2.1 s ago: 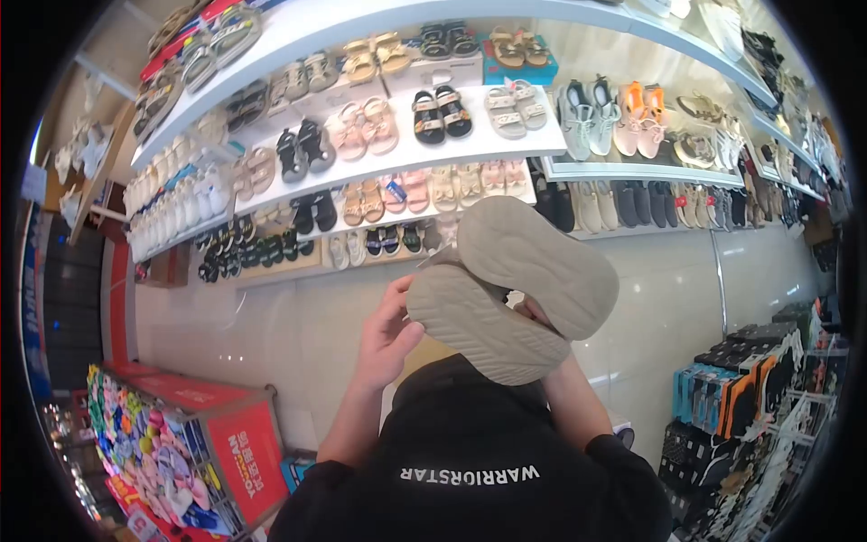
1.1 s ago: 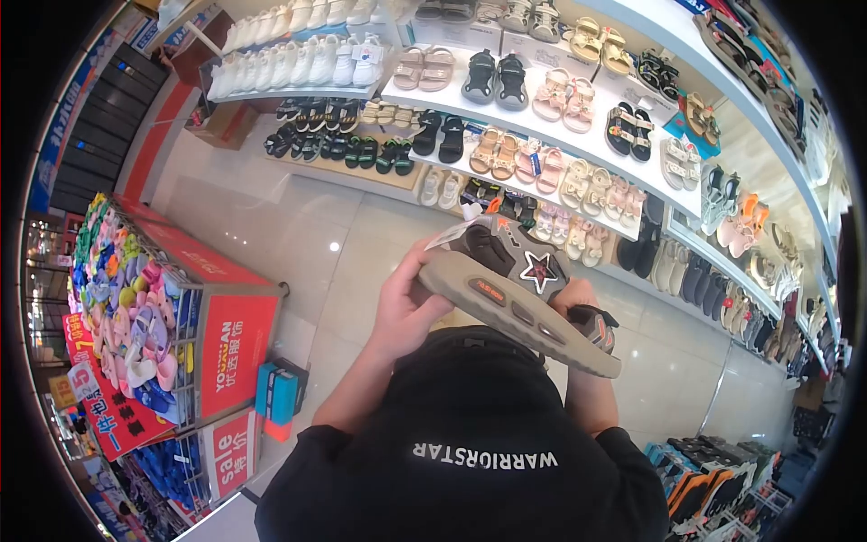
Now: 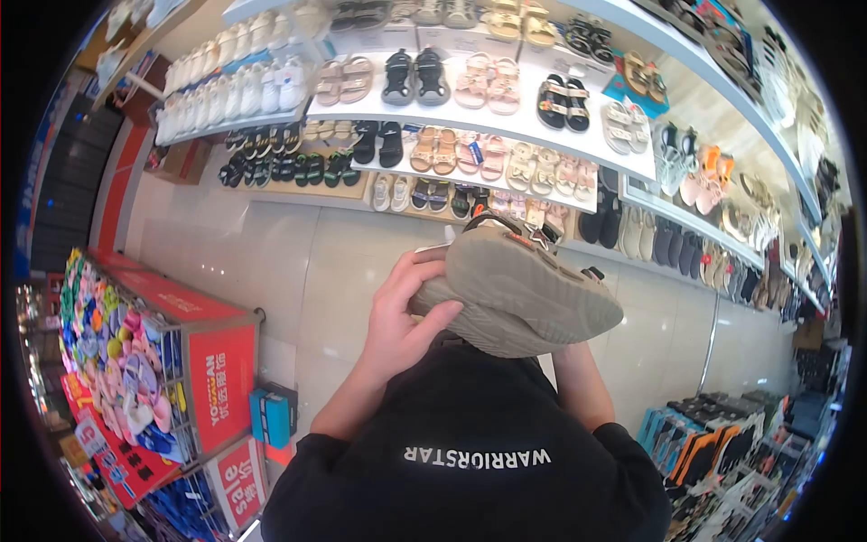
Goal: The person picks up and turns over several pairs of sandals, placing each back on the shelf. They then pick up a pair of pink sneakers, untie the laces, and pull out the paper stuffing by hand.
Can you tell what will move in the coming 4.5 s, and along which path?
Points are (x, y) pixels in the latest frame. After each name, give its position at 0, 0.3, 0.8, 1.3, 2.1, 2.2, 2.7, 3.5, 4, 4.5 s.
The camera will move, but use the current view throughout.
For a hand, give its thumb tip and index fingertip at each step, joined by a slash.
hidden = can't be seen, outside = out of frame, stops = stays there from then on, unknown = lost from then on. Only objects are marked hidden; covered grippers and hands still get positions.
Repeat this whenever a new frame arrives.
brown sandals with orange lettering (pair): (518, 285) (472, 279) (425, 295) (441, 308) (402, 308) (400, 311) (368, 302) (366, 217) outside outside
left hand: (456, 306)/(452, 267) (405, 301)/(396, 267) (356, 318)/(347, 290) (373, 315)/(367, 289) (331, 346)/(393, 299) (331, 347)/(384, 293) (292, 311)/(345, 279) (268, 337)/(359, 269) (384, 229)/(448, 164) outside
right hand: (576, 275)/(533, 263) (543, 276)/(517, 268) (509, 259)/(485, 255) (497, 257)/(464, 256) (429, 379)/(429, 361) (422, 386)/(421, 367) (374, 375)/(379, 348) (372, 279)/(387, 258) (547, 59)/(551, 25) outside

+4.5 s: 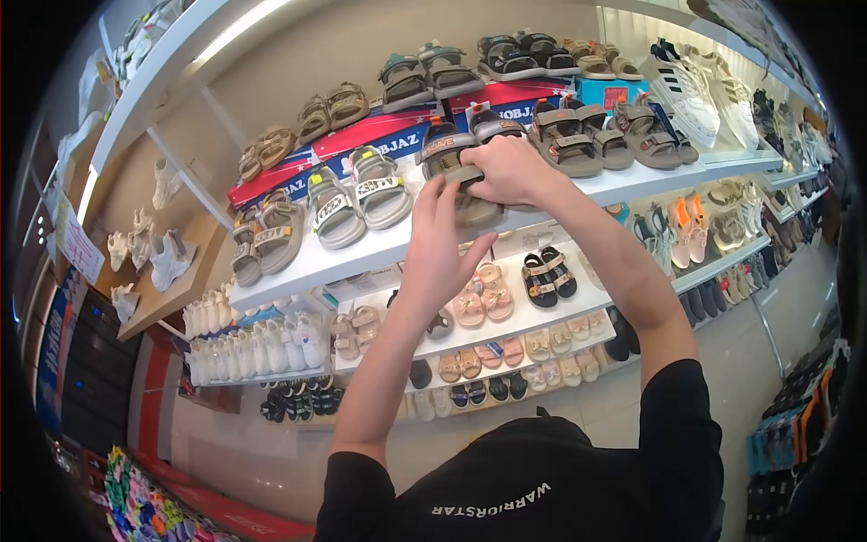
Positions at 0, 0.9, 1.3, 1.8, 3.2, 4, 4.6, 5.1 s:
light grey sandals with lime accents (pair): (358, 196) (358, 196) (358, 196) (358, 196) (358, 196) (351, 194) (409, 327) (362, 405)
left hand: (485, 236)/(457, 182) (478, 201)/(452, 152) (479, 196)/(449, 150) (485, 195)/(450, 150) (398, 233)/(372, 193) (302, 256)/(300, 253) (312, 384)/(315, 380) (293, 412)/(296, 388)
right hand: (477, 188)/(475, 167) (497, 204)/(499, 146) (494, 197)/(494, 144) (510, 191)/(497, 140) (489, 185)/(478, 136) (334, 226)/(338, 212) (374, 348)/(387, 347) (352, 402)/(355, 410)

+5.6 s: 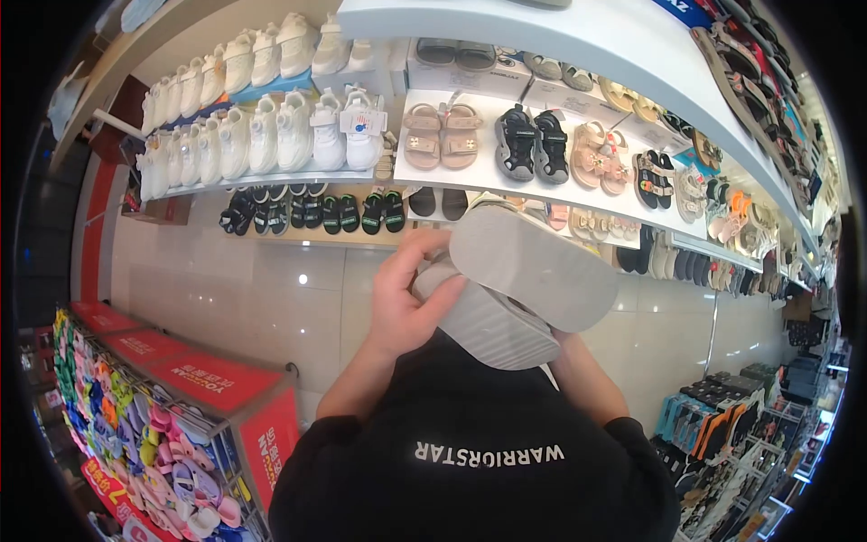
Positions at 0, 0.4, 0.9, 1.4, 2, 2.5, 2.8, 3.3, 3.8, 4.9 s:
light grey sandals with lime accents (pair): (518, 285) (518, 282) (552, 272) (553, 263) (549, 277) (552, 284) (551, 289) (559, 281) (552, 269) (555, 271)
left hand: (460, 282)/(456, 240) (459, 268)/(453, 231) (500, 234)/(499, 202) (500, 220)/(501, 193) (496, 238)/(496, 212) (498, 248)/(501, 221) (498, 253)/(502, 227) (512, 247)/(512, 216) (510, 247)/(502, 202) (510, 250)/(505, 202)
right hand: (535, 269)/(520, 278) (537, 266)/(520, 273) (583, 263)/(563, 266) (583, 255)/(562, 256) (573, 268)/(549, 267) (577, 278)/(551, 273) (577, 283)/(551, 276) (586, 267)/(557, 259) (582, 257)/(552, 247) (584, 250)/(551, 236)

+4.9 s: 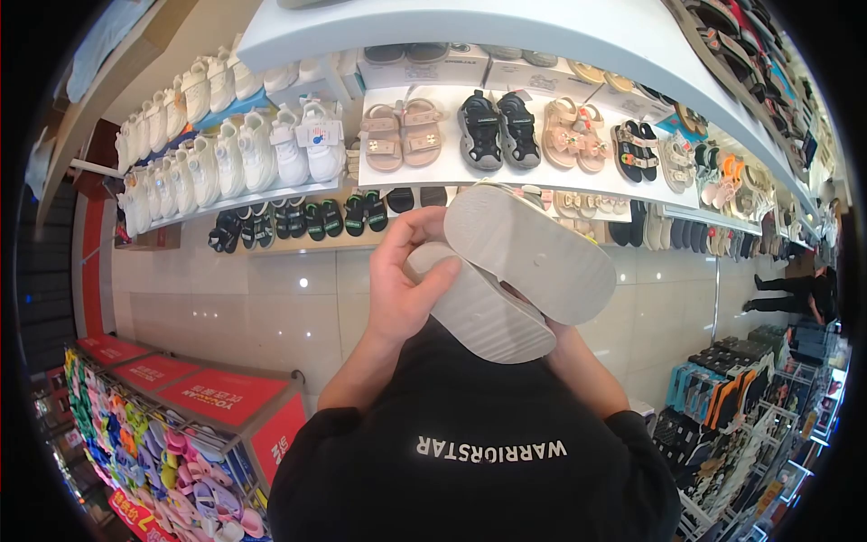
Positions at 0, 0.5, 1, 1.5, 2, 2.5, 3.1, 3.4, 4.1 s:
light grey sandals with lime accents (pair): (515, 274) (514, 285) (508, 302) (504, 308) (508, 296) (515, 289) (514, 291) (509, 293) (542, 251)
left hand: (454, 263)/(445, 211) (453, 275)/(443, 222) (448, 291)/(439, 240) (437, 289)/(432, 248) (445, 280)/(438, 235) (457, 277)/(448, 229) (455, 280)/(447, 233) (452, 281)/(441, 234) (454, 274)/(436, 207)
right hand: (543, 250)/(508, 236) (545, 263)/(506, 246) (544, 277)/(503, 254) (543, 283)/(501, 259) (548, 271)/(504, 246) (555, 262)/(508, 234) (554, 254)/(510, 223) (544, 258)/(503, 230) (560, 271)/(549, 271)

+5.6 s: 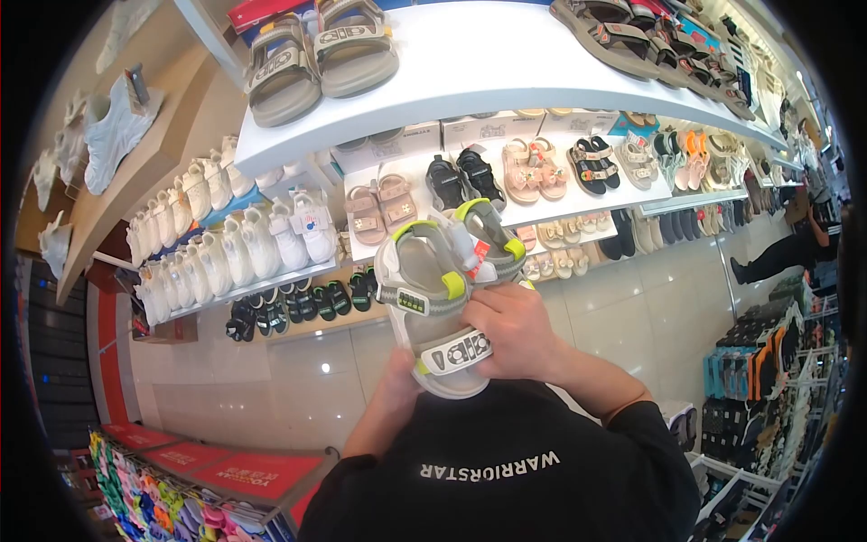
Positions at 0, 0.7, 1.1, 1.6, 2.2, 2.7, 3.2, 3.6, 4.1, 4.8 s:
light grey sandals with lime accents (pair): (452, 291) (570, 77) (498, 20) (490, 17) (501, 30) stops
taupe sandals with yellow accents (pair): (320, 61) (320, 61) (320, 61) (320, 61) (314, 56) (324, 67) (422, 259) (535, 301) (569, 347) (555, 415)
left hand: (401, 355)/(446, 307) (465, 362)/(488, 323) (462, 361)/(479, 331) (462, 351)/(478, 321) (462, 348)/(473, 315) (437, 359)/(449, 328) (392, 322)/(429, 294) (464, 336)/(466, 289) (528, 376)/(520, 325) (524, 432)/(517, 403)
right hand: (468, 341)/(475, 323) (585, 137)/(607, 124) (501, 36)/(505, 23) (492, 34)/(495, 13) (280, 91)/(293, 49) (308, 100)/(322, 75) (467, 291)/(459, 253) (582, 283)/(559, 281) (623, 334)/(595, 324) (600, 404)/(567, 398)

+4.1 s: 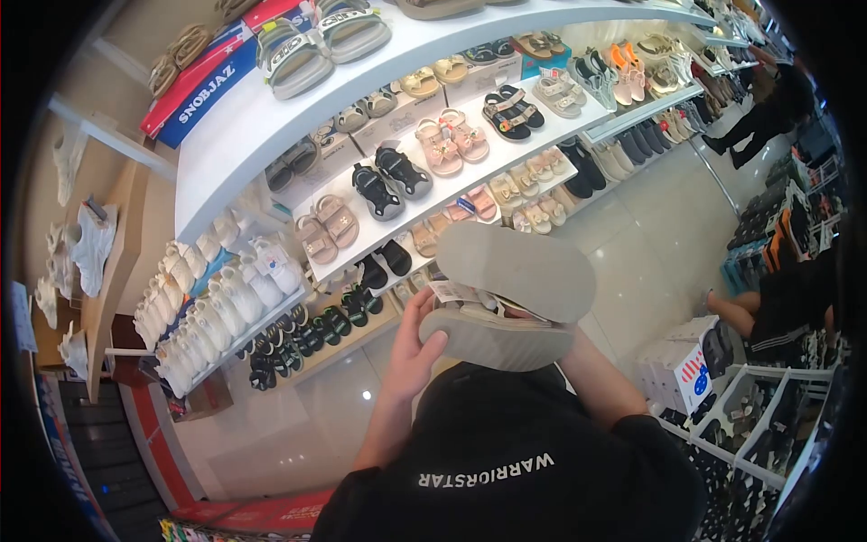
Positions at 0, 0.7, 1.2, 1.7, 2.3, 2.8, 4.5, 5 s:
taupe sandals with yellow accents (pair): (509, 295) (531, 373) (483, 371) (386, 390) (382, 394) (398, 390) (406, 408) (413, 408)
left hand: (445, 334)/(433, 288) (476, 392)/(468, 365) (421, 391)/(413, 363) (311, 408)/(311, 379) (317, 408)/(314, 381) (330, 404)/(329, 381) (335, 428)/(330, 408) (340, 428)/(336, 408)
right hand: (549, 263)/(509, 263) (561, 344)/(521, 348) (514, 344)/(466, 346) (402, 357)/(361, 363) unknown

